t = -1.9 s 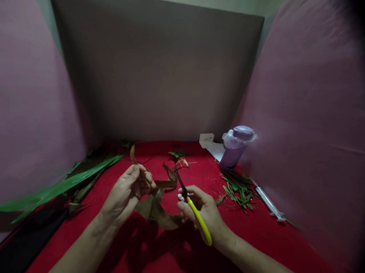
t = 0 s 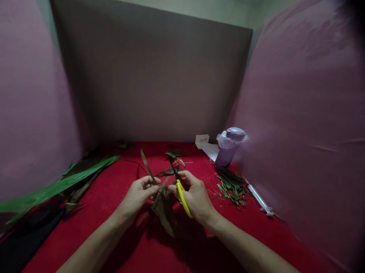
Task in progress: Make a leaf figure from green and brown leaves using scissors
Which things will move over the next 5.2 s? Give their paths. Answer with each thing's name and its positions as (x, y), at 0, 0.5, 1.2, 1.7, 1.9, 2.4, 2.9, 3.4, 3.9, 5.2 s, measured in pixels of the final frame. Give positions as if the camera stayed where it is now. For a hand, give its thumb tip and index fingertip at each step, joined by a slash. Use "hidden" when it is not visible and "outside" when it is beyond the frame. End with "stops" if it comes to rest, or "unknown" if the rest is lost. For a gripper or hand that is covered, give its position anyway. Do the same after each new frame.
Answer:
scissors with yellow and red handles: (179, 195) (174, 206) stops
left hand: (162, 186)/(161, 183) (158, 184)/(155, 178) (156, 182)/(154, 177) (155, 181)/(154, 178) stops

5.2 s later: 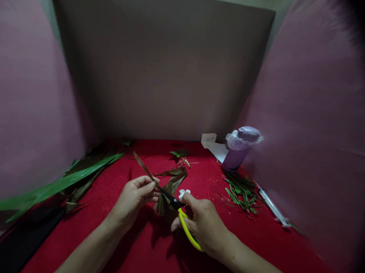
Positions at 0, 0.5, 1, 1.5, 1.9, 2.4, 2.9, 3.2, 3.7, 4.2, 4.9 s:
scissors with yellow and red handles: (180, 211) (181, 210) (180, 209) (181, 208) (180, 209) (181, 209) (180, 208) (180, 208) (180, 209) (198, 193) (200, 205)
right hand: (175, 218)/(179, 212) (174, 218)/(179, 211) (174, 221)/(181, 209) (172, 224)/(181, 209) (174, 220)/(180, 209) (174, 219)/(178, 210) (173, 221)/(182, 210) (172, 222)/(182, 209) (173, 223)/(181, 211) (195, 195)/(199, 190) (190, 171)/(187, 170)

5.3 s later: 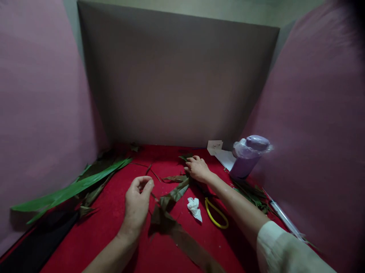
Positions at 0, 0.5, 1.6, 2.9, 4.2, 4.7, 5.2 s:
green leaf butterfly with long pointed wings: (185, 158) (188, 151) (172, 190) (152, 173) (90, 176) (93, 160) (104, 161)
left hand: (154, 180)/(152, 180) (167, 184)/(165, 181) (176, 198)/(179, 201) (161, 187)/(161, 185) (123, 189)/(116, 191) (110, 176)/(101, 184) (106, 179)/(98, 191)
right hand: (185, 168)/(185, 167) (195, 182)/(190, 166) (186, 269)/(178, 240) (191, 235)/(182, 229) (186, 232)/(180, 226) stops

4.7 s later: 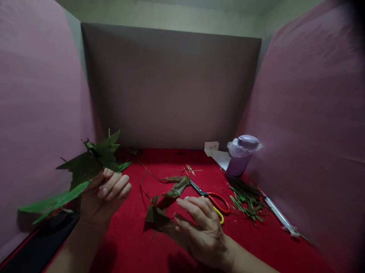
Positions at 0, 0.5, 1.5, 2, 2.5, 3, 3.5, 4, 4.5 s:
green leaf butterfly with long pointed wings: (96, 159) (105, 160) (101, 161) (103, 161) (119, 160) (128, 163) (132, 164) (133, 165) (136, 165)
left hand: (111, 173)/(103, 181) (107, 177)/(100, 187) (103, 180)/(97, 194) (105, 180)/(100, 190) (121, 178)/(116, 183) (130, 180)/(127, 185) (136, 182)/(134, 187) (138, 182)/(135, 187) (139, 181)/(137, 187)

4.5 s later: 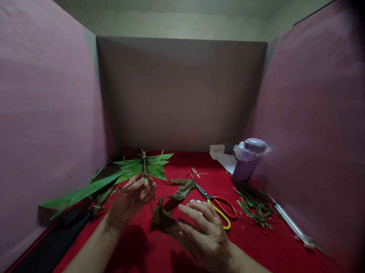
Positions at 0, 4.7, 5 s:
green leaf butterfly with long pointed wings: (144, 166) hidden (148, 177)
green leaf butterfly with pleated wings: hidden (141, 157) (145, 150)
right hand: (184, 228)/(177, 223) (143, 157)/(146, 155) (147, 151)/(149, 150)

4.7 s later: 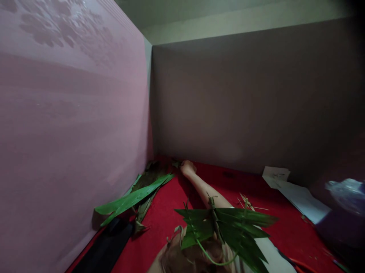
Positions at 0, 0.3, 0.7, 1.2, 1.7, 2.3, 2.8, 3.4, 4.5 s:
green leaf butterfly with long pointed wings: hidden (213, 215) (187, 188) (161, 177) (164, 173) (164, 176) (173, 176) (174, 175) hidden
green leaf butterfly with pleated wings: (177, 165) (183, 159) (210, 152) (230, 172) (222, 188) (216, 193) (222, 187) (223, 185) (221, 178)
right hand: (180, 165)/(182, 164) (186, 160)/(187, 159) (217, 148)/(213, 147) (235, 162)/(232, 162) (220, 174)/(217, 175) (219, 176)/(215, 176) (225, 171)/(222, 172) (226, 170)/(223, 170) (228, 167)/(227, 167)

